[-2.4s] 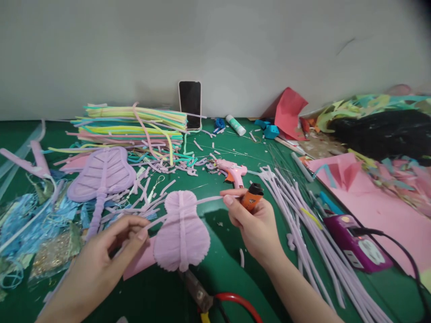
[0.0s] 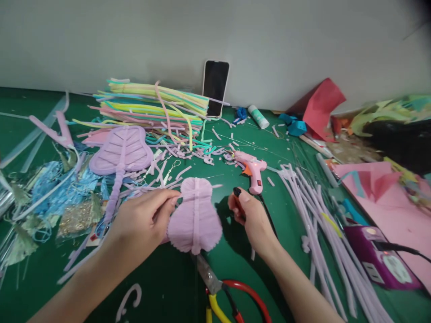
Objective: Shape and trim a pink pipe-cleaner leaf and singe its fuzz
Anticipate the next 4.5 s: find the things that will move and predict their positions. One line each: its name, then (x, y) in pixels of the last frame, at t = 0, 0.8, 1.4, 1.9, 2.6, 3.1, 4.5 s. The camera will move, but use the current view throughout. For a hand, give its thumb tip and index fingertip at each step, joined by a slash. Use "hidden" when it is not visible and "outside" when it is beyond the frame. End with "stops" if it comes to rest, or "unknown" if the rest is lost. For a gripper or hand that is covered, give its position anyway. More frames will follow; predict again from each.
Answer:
pale pink pipe cleaner: (176, 198) (189, 204) (190, 205) (188, 204) (187, 201) (189, 203) (187, 206)
orange lighter with black top: (238, 201) (234, 199) (230, 198) (228, 197) (222, 200) stops
left hand: (174, 200)/(180, 199) (187, 206)/(183, 222) (188, 206)/(183, 221) (188, 207)/(186, 215) (182, 206)/(183, 212) (187, 204)/(188, 213) (185, 204)/(182, 224)
right hand: (236, 191)/(232, 211) (232, 200)/(228, 207) (226, 199)/(226, 207) (225, 199)/(223, 206) (220, 201)/(217, 209) stops

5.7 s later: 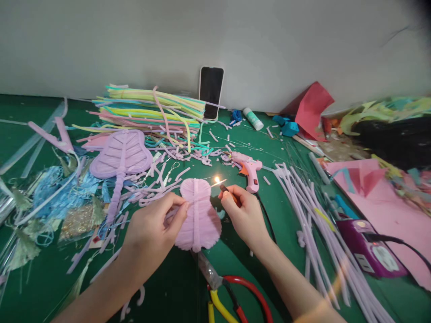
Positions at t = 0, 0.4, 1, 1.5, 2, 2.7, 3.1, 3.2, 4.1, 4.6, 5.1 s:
pale pink pipe cleaner: (187, 204) (187, 203) (187, 202) (188, 202) (187, 204) (189, 205) (190, 205) (190, 205) (185, 212) (201, 215) (185, 201)
orange lighter with black top: (227, 195) (229, 193) (227, 193) (229, 192) (230, 191) (230, 195) (220, 203) (217, 204) (230, 200) (236, 206) (232, 188)
left hand: (184, 206)/(184, 213) (184, 204)/(184, 211) (183, 204)/(183, 211) (184, 204)/(183, 212) (186, 205)/(185, 211) (184, 207)/(183, 222) (185, 206)/(182, 227) (185, 206)/(183, 227) (190, 205)/(184, 234) (204, 216)/(197, 223) (184, 203)/(182, 210)
right hand: (223, 194)/(220, 202) (224, 193)/(222, 202) (223, 195)/(221, 203) (225, 193)/(223, 201) (228, 192)/(224, 199) (223, 194)/(223, 203) (211, 204)/(212, 212) (209, 205)/(210, 214) (208, 201)/(201, 204) (208, 201)/(214, 208) (233, 183)/(221, 193)

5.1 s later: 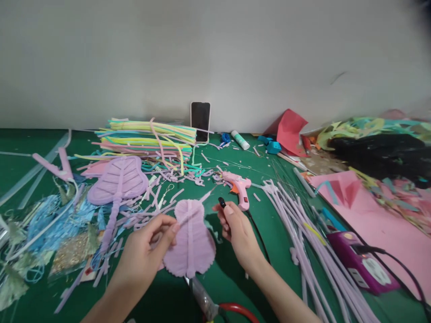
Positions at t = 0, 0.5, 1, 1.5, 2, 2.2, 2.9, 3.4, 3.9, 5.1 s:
pale pink pipe cleaner: (180, 223) (180, 226) (184, 229) stops
orange lighter with black top: (224, 208) (224, 213) (225, 214) (224, 217) (225, 216) (227, 215) (221, 219) (217, 222) (225, 216) (231, 212)
left hand: (178, 226)/(177, 233) (180, 226)/(178, 234) (187, 229)/(182, 240) (185, 229)/(182, 238) (187, 231)/(184, 246) (186, 231)/(184, 245) (185, 228)/(183, 247) (184, 228)/(180, 250) (183, 228)/(180, 248) (183, 228)/(182, 243)
right hand: (223, 204)/(214, 213) (224, 205)/(224, 223) (223, 216)/(233, 225) (221, 218)/(227, 227) (219, 217)/(224, 226) (220, 216)/(225, 225) (215, 220)/(221, 229) (210, 224)/(216, 231) (218, 217)/(223, 226) (224, 212)/(228, 221)

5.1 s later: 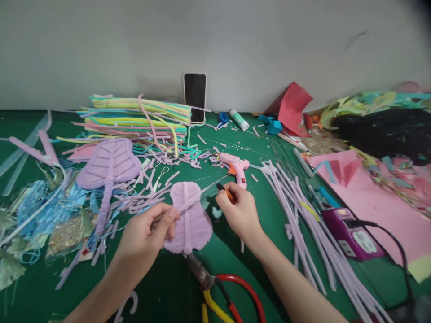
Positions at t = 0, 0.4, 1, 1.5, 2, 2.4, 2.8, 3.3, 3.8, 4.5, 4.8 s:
pale pink pipe cleaner: (179, 213) (180, 212) (180, 212) (180, 213) (179, 213) (180, 212) (180, 212) (175, 209) (173, 214) (188, 220) (184, 216)
orange lighter with black top: (227, 193) (228, 193) (220, 197) (213, 201) (210, 205) (207, 207) (208, 207) (209, 206) (220, 202) (217, 212) (215, 208)
left hand: (177, 209)/(177, 224) (178, 210)/(176, 225) (178, 210)/(177, 225) (178, 209)/(177, 225) (179, 209)/(175, 229) (179, 209)/(175, 228) (179, 211)/(176, 220) (176, 206)/(173, 219) (177, 208)/(176, 231) (190, 220)/(190, 228) (185, 213)/(185, 226)
right hand: (220, 193)/(223, 202) (220, 193)/(224, 202) (213, 199)/(219, 207) (207, 204)/(213, 212) (202, 208)/(208, 215) (199, 210)/(205, 217) unknown

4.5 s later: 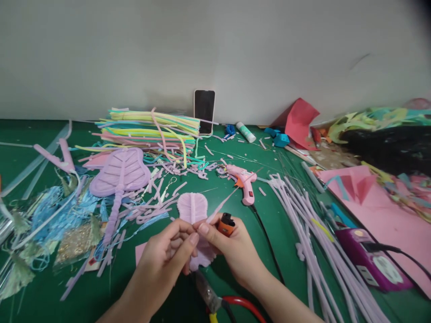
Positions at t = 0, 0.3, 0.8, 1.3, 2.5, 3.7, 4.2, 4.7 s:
pale pink pipe cleaner: (197, 234) (193, 229) (182, 226) (160, 227) (155, 241) hidden (75, 228) (42, 287)
orange lighter with black top: (226, 226) (224, 222) (229, 217) (230, 206) (219, 212) stops
white lighter with blue and red label: (92, 263) (92, 263) (92, 263) (92, 263) (92, 263) (92, 263) (92, 263) (79, 272)
left hand: (199, 233)/(198, 242) (194, 226)/(193, 239) (188, 219)/(184, 230) (169, 206)/(167, 221) (173, 211)/(166, 219) unknown
right hand: (198, 226)/(204, 236) (201, 223)/(201, 228) (205, 216)/(208, 223) (222, 207)/(227, 212) (245, 211)/(240, 218) (249, 187)/(258, 189) (237, 198)/(254, 197) (163, 274)/(172, 280)

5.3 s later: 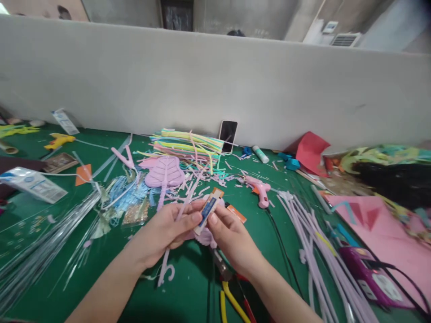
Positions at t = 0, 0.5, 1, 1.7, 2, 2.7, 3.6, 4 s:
pale pink pipe cleaner: (178, 218) (205, 200) (222, 212) (212, 203) (214, 205) (218, 210) (220, 212) (221, 213)
white lighter with blue and red label: (207, 212) (247, 200) (261, 205) (245, 204) (246, 204) (246, 203) (247, 205) (255, 198)
left hand: (204, 211)/(200, 220) (212, 194)/(208, 195) (225, 212)/(221, 215) (213, 202)/(210, 212) (215, 204)/(211, 214) (221, 206)/(216, 219) (222, 209)/(217, 221) (223, 209)/(218, 222)
right hand: (208, 216)/(194, 207) (238, 200)/(233, 201) (240, 196)/(240, 208) (242, 200)/(248, 216) (243, 203)/(248, 215) (241, 201)/(246, 213) (240, 205)/(244, 213) (249, 198)/(253, 208)

